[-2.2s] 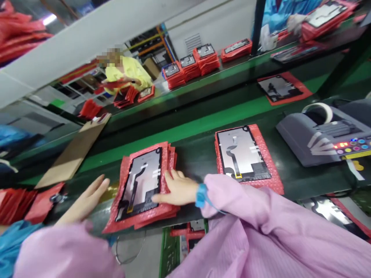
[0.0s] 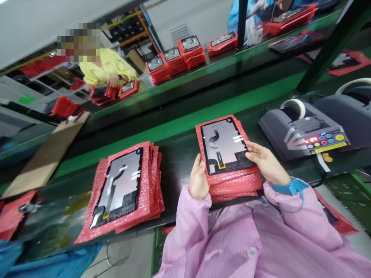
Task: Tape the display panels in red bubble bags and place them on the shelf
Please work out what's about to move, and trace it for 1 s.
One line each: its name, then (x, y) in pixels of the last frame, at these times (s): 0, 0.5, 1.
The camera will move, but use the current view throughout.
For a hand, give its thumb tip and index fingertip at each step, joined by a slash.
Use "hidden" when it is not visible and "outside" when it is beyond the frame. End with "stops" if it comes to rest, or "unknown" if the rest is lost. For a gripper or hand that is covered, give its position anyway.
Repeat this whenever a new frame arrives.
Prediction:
left hand: (205, 160)/(201, 152) (213, 168)/(213, 160) (211, 170)/(218, 162)
right hand: (243, 154)/(242, 144) (255, 164)/(255, 156) unknown

